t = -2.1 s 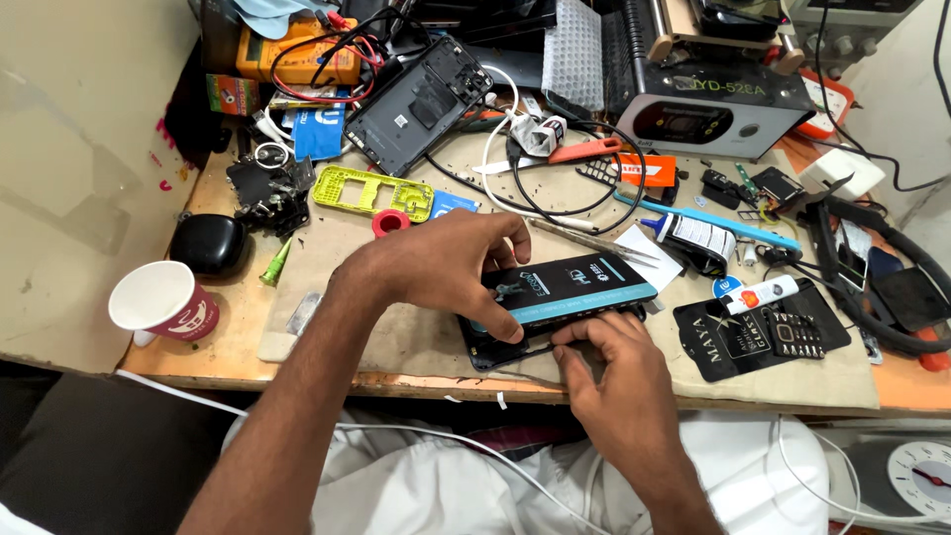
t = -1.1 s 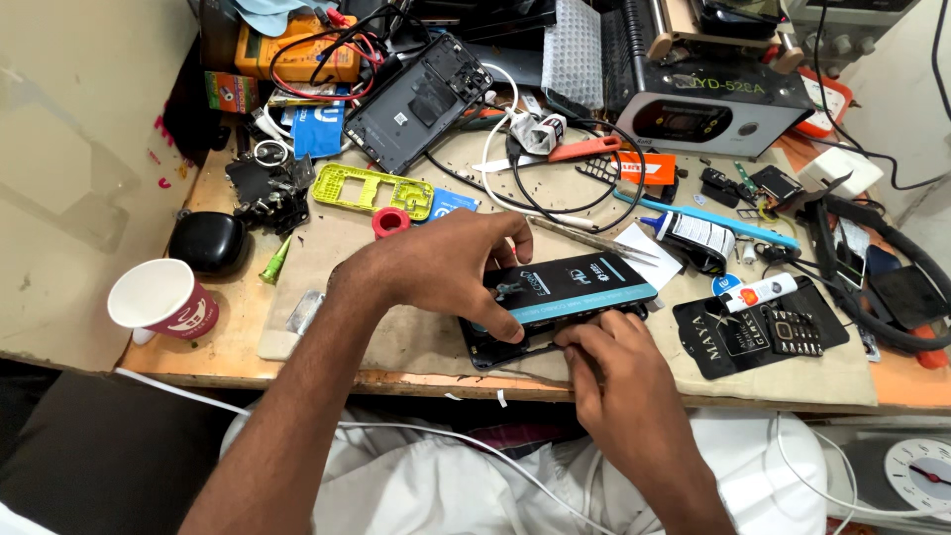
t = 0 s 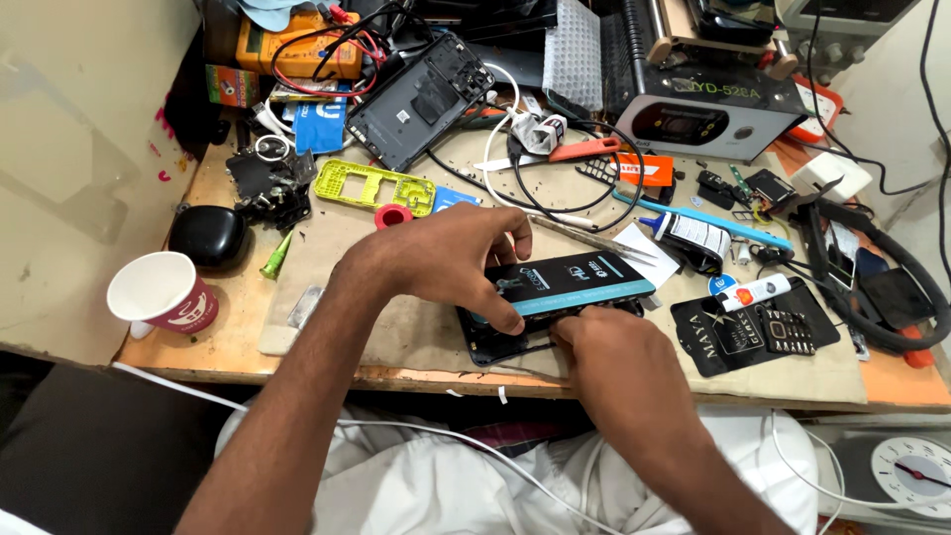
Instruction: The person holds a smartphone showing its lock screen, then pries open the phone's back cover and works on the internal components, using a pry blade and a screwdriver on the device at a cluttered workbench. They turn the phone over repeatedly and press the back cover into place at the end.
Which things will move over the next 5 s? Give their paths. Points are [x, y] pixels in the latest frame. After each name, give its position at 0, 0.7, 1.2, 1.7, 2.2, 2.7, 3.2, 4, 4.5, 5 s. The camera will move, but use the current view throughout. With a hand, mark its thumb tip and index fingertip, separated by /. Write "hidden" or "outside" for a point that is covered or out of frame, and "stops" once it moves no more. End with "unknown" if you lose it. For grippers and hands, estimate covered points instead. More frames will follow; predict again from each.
right hand: [572, 347]/[566, 343] [594, 365]/[573, 337] [586, 364]/[571, 339] [572, 350]/[570, 338] [572, 350]/[571, 337] [567, 354]/[565, 341] [566, 357]/[565, 345] [575, 355]/[570, 335] [591, 356]/[583, 328] [611, 362]/[600, 340]

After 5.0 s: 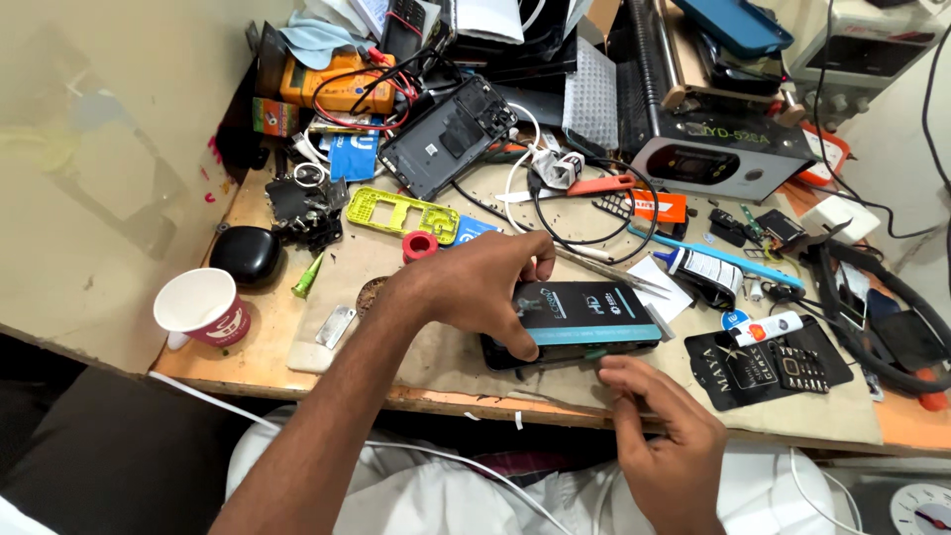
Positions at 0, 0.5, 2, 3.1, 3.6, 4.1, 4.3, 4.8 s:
black smartphone with blue-striped screen film: [572, 320] [582, 285] [579, 298] [576, 310] stops
left hand: [525, 357]/[533, 278] [545, 293]/[565, 224] [532, 327]/[543, 260] [528, 346]/[540, 275] stops
right hand: [622, 394]/[612, 371] [550, 367]/[552, 339] [597, 359]/[598, 346] [563, 364]/[565, 351] [557, 363]/[557, 348] stops

